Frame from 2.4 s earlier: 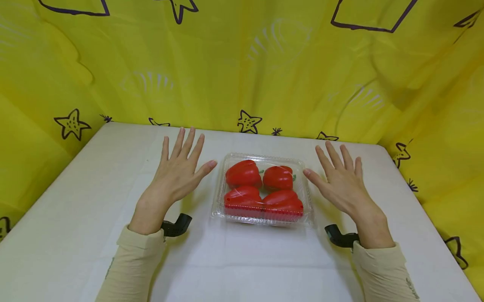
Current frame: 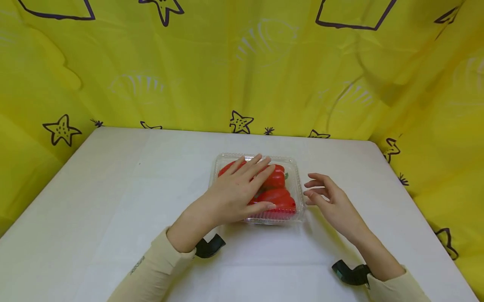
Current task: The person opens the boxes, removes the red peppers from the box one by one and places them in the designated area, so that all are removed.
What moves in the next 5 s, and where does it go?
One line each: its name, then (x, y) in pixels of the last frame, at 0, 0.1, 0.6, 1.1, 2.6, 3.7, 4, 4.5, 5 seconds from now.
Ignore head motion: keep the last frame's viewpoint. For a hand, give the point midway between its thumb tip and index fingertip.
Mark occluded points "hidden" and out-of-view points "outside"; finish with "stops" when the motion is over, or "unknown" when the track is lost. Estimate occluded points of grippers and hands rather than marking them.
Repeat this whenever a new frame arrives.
left hand: (277, 186) (282, 190) (297, 202) (305, 214) (305, 213) (309, 209) (303, 205) (253, 195) (230, 193)
right hand: (311, 184) (311, 185) (307, 194) (308, 203) (307, 206) (306, 203) (307, 201) (307, 199) (306, 194)

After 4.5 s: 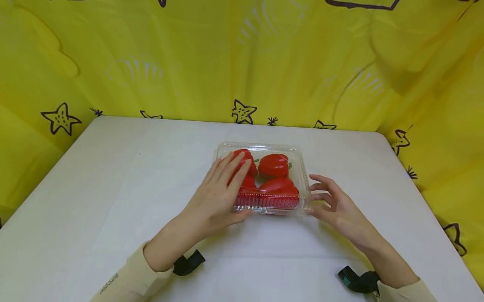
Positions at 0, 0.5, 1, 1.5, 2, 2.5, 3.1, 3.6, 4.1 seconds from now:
clear plastic clamshell box: (258, 179) (259, 179) (256, 177) (257, 177) (257, 178) (257, 177) (258, 175) (258, 171) (257, 168)
left hand: (254, 188) (231, 186) (228, 182) (225, 179) (219, 180) (218, 177) (221, 182) (232, 181) (232, 184)
right hand: (311, 193) (310, 188) (303, 195) (303, 193) (303, 192) (304, 190) (309, 173) (314, 143) (313, 138)

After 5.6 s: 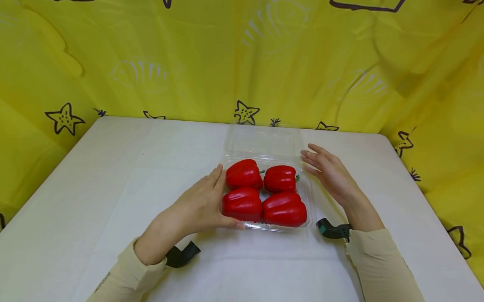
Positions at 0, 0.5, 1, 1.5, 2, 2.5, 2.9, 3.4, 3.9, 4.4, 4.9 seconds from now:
red bell pepper: (284, 209) (284, 209) (284, 209) (284, 209) (291, 201) (290, 200) (289, 199) (289, 198) (293, 197) (298, 191) (305, 188)
right hand: (313, 148) (314, 148) (295, 176) (287, 190) (284, 202) (280, 202) (280, 201) (283, 198) (287, 195) (294, 187) (302, 182)

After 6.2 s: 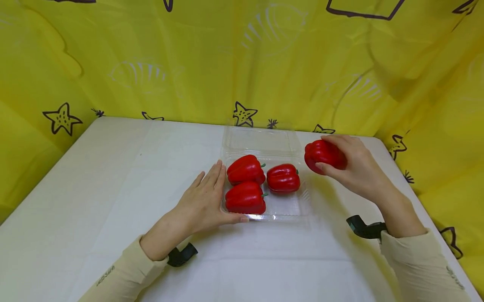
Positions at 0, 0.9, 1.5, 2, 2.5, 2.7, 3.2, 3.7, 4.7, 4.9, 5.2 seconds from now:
right hand: (324, 153) (329, 154) (326, 159) (326, 161) (327, 161) (327, 161) (323, 149) (302, 156) (277, 183) stops

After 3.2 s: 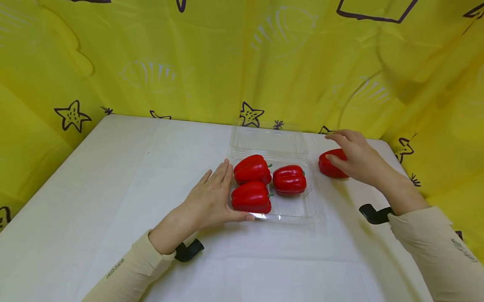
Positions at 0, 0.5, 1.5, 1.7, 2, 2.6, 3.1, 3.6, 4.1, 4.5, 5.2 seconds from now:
red bell pepper: (290, 180) (290, 180) (288, 179) (288, 179) (288, 179) (291, 174) (297, 167) (312, 157) (330, 156) (342, 154) (359, 149)
right hand: (330, 150) (310, 157) (283, 183) (283, 182) (283, 183) (287, 178) (293, 170) (311, 159) (326, 157) (339, 157) (357, 151)

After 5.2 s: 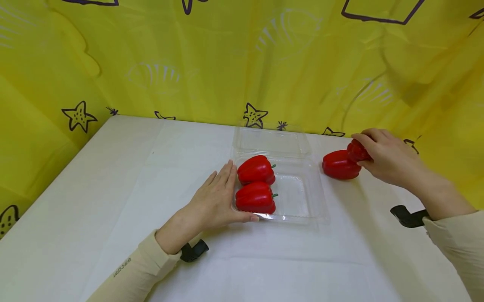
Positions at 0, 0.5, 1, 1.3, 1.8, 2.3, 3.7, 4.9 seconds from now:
red bell pepper: (363, 150) (375, 152) (379, 157) (377, 161) (377, 166) stops
right hand: (361, 152) (373, 152) (376, 157) (372, 161) (372, 165) (374, 163) (338, 153) (278, 175)

